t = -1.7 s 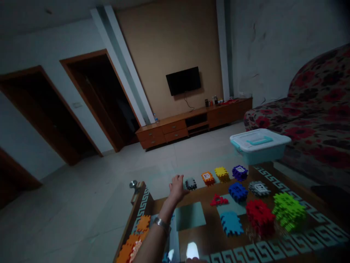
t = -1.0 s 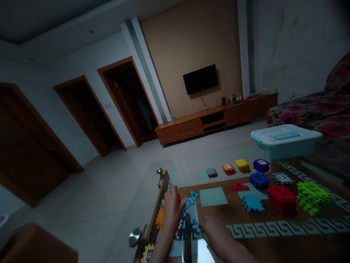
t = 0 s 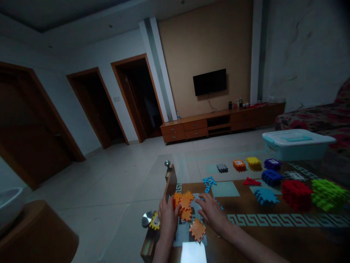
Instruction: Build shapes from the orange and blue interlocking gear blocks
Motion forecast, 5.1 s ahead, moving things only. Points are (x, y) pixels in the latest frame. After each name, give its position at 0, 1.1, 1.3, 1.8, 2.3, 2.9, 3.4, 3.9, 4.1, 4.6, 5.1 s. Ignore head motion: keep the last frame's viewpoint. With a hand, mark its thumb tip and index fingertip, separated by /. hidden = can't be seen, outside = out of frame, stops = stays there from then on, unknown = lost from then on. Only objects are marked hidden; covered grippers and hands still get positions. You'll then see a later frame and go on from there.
stack of orange gear blocks: (197, 230) (197, 230) (197, 230) (197, 230) (197, 230) (197, 230) (209, 244) (206, 240) (205, 233) (212, 230) (206, 230)
left hand: (174, 206)/(172, 199) (175, 228)/(181, 213) (177, 231)/(180, 214) (179, 228)/(181, 211) (176, 225)/(183, 209) (178, 227)/(176, 211) (176, 229)/(178, 209) (178, 229)/(179, 209) (182, 228)/(181, 206) (208, 239)/(214, 217) (206, 230)/(203, 208)
right hand: (202, 211)/(194, 203) (207, 252)/(190, 232) (212, 258)/(194, 234) (205, 252)/(193, 228) (201, 223)/(193, 216) (204, 220)/(200, 211) (208, 251)/(200, 237) (208, 251)/(199, 233) (209, 250)/(197, 221) (225, 231)/(205, 212) (224, 223)/(206, 210)

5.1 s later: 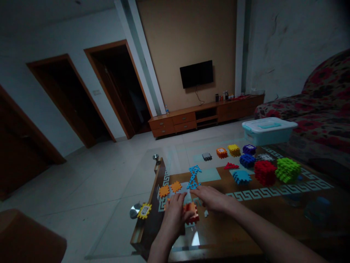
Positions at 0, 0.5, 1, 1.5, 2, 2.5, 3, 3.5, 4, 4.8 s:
stack of orange gear blocks: (191, 213) (191, 213) (191, 213) (191, 213) (191, 213) (190, 209) (192, 211) (196, 209) (216, 173) (212, 164)
orange gear block: (176, 187) (176, 187) (177, 189) (189, 207) (191, 209) hidden hidden hidden hidden hidden
left hand: (190, 213)/(188, 194) (169, 207)/(167, 197) (166, 187)/(162, 187) (168, 199)/(167, 193) unknown
right hand: (206, 205)/(190, 196) (180, 192)/(174, 187) (182, 196)/(178, 187) (192, 220)/(188, 205) (195, 210)/(189, 197) (202, 202)/(196, 193) (208, 215)/(201, 214) unknown

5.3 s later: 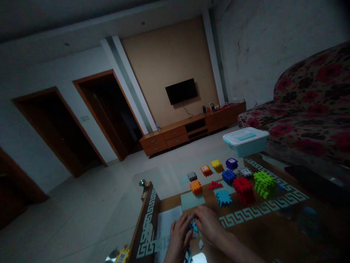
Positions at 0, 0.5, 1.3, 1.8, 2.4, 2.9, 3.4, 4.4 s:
bunch of light blue gear pieces: (193, 228) (184, 240) (180, 259) outside outside (176, 262) (186, 260) (196, 231)
left hand: (187, 231)/(190, 217) (168, 246)/(176, 231) (163, 261)/(169, 253) outside/(163, 257) outside/(163, 261) outside/(159, 258) outside (188, 238)/(192, 230)
right hand: (198, 221)/(192, 220) (196, 234)/(192, 223) (187, 256)/(180, 247) (194, 226)/(192, 226) (184, 258)/(176, 258) outside/(179, 247) (207, 258)/(191, 238) (212, 220)/(204, 214)

